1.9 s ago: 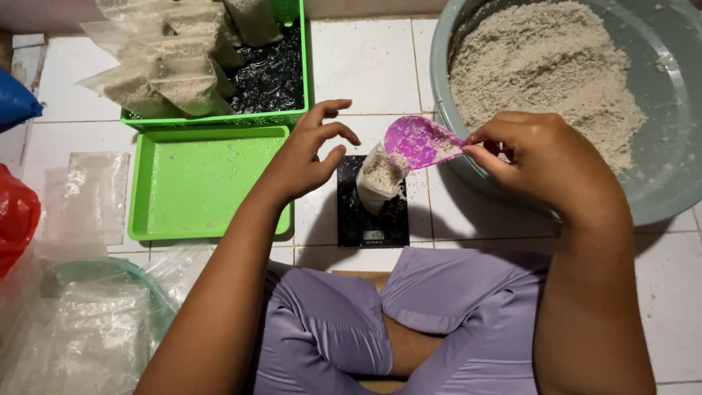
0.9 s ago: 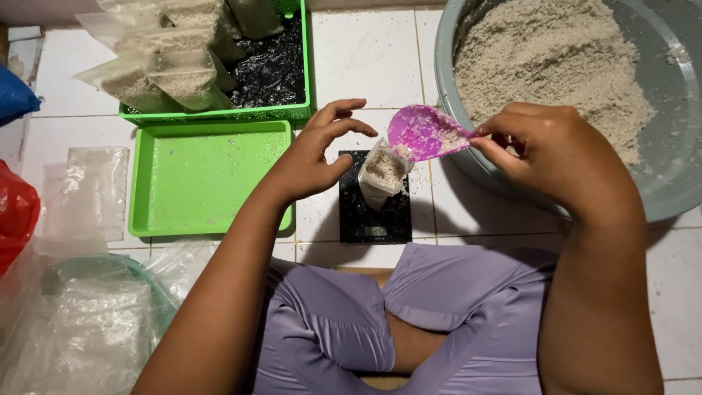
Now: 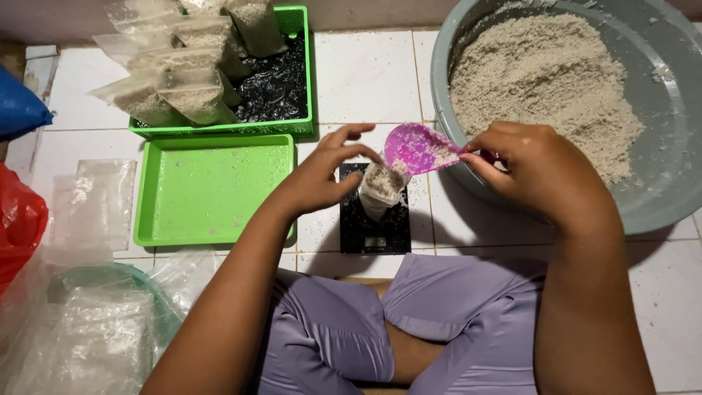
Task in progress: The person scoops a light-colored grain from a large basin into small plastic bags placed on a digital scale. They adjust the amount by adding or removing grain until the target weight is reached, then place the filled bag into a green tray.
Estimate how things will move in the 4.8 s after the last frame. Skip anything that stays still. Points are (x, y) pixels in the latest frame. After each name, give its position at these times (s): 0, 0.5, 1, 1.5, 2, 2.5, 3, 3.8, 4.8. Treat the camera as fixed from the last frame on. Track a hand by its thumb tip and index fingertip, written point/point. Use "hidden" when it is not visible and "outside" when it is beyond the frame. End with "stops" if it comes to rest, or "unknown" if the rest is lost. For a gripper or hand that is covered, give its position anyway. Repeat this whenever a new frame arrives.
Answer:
magenta plastic scoop: (431, 150) (436, 145) (435, 150) (426, 151) (445, 141) (445, 141) (569, 120) (525, 148) (543, 124)
left hand: (355, 177)/(379, 168) (373, 168)/(366, 167) (361, 163)/(370, 147) (371, 182)/(384, 172) (346, 144)/(339, 144) (345, 146)/(341, 117) (333, 190)/(326, 168) (341, 187)/(324, 176) (338, 174)/(332, 158)
right hand: (468, 161)/(470, 156) (478, 155)/(485, 152) (471, 163)/(474, 157) (461, 160)/(469, 159) (483, 152)/(485, 149) (482, 154)/(478, 146) (619, 136)/(610, 132) (555, 163)/(550, 165) (588, 139)/(578, 142)

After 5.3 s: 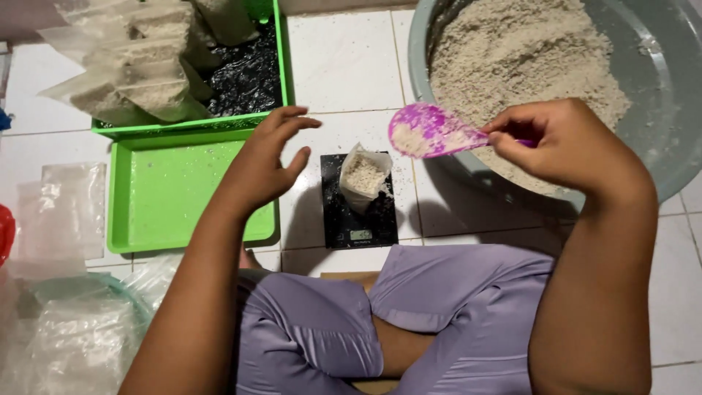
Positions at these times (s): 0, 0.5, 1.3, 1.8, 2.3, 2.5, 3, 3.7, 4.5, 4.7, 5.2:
magenta plastic scoop: (445, 134) (524, 90) (476, 123) (493, 140) stops
small clear plastic bag of grain: (363, 179) (363, 179) (363, 179) (362, 177) (404, 170) (455, 148) (484, 122) (471, 117) (358, 168) (362, 160) (346, 167)
left hand: (306, 151)/(320, 129) (303, 147)/(308, 129) (323, 175)/(344, 124) (371, 217)/(360, 153) (399, 203)/(393, 156) (451, 187)/(435, 138) (468, 159)/(460, 115) (467, 139)/(468, 104) (363, 193)/(356, 152) (367, 186)/(360, 147) (334, 193)/(343, 141)
right hand: (496, 143)/(484, 145) (579, 105)/(563, 105) (472, 123)/(468, 118) (375, 163)/(385, 157) (469, 136)/(465, 115) (534, 109)/(527, 83) (528, 93)/(512, 96) (526, 116)/(519, 132) (439, 111)/(441, 107) (375, 161)/(382, 134) (368, 174)/(368, 174)

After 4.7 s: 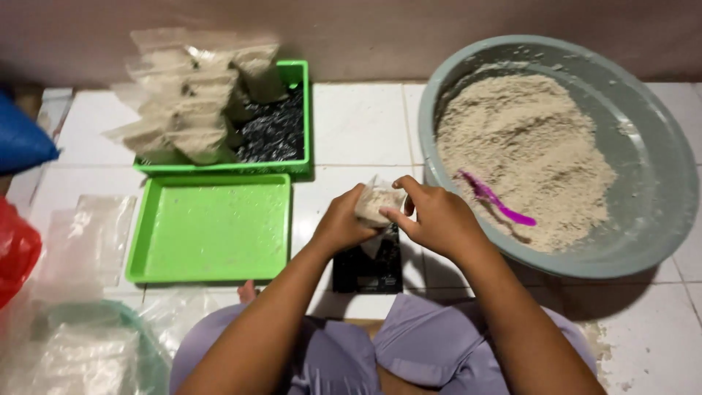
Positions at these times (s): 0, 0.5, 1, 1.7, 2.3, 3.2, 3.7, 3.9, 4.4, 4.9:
small clear plastic bag of grain: (376, 211) (361, 216) (363, 222) (362, 222) (364, 226) (307, 235) (299, 238) (302, 238) (334, 233) (369, 232)
left hand: (378, 235)/(374, 199) (349, 239)/(359, 193) (340, 209)/(338, 205) (351, 222)/(358, 204) (349, 223)/(356, 213) (294, 204)/(299, 205) (298, 212)/(299, 208) (294, 211)/(301, 211) (323, 215)/(320, 208) (361, 239)/(365, 215)
right hand: (389, 213)/(395, 189) (381, 223)/(381, 223) (402, 219)/(400, 220) (380, 229)/(378, 210) (376, 225)/(380, 218) (314, 250)/(321, 253) (312, 251)/(321, 252) (314, 252)/(321, 255) (371, 228)/(376, 227) (386, 234)/(390, 221)

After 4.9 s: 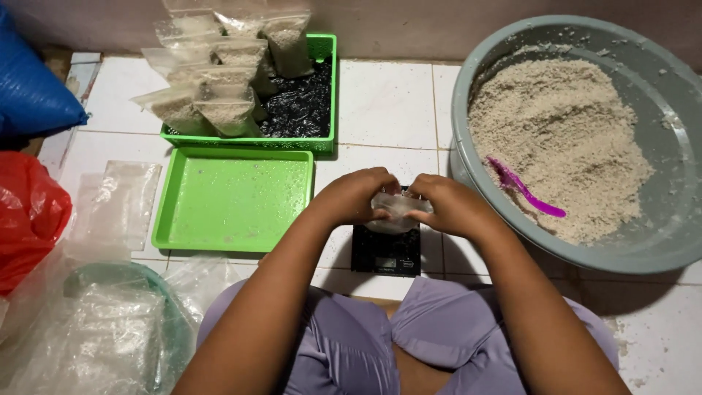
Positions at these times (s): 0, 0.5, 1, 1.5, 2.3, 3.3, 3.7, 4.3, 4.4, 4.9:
left hand: (386, 219)/(391, 196) (381, 216)/(394, 201) (383, 208)/(396, 194) (378, 202)/(386, 189) (385, 209)/(391, 196) (373, 209)/(378, 201) (375, 205)/(381, 197) (391, 211)/(396, 194) (392, 210)/(398, 195) (387, 193)/(383, 186)
right hand: (412, 216)/(417, 203) (413, 213)/(415, 210) (418, 212)/(420, 208) (427, 215)/(427, 214) (411, 210)/(414, 208) (433, 215)/(433, 214) (428, 214)/(430, 210) (413, 212)/(418, 210) (412, 211)/(415, 210) (451, 152)/(481, 127)

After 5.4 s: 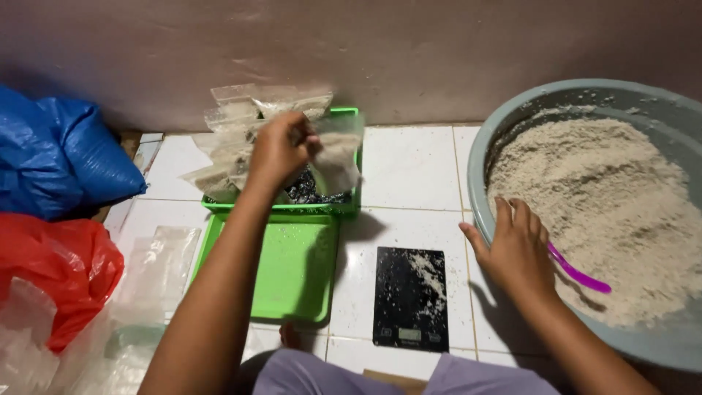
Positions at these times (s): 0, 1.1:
small clear plastic bag of grain: (335, 157) (321, 135)
left hand: (314, 144)/(310, 136) (306, 125)/(306, 99)

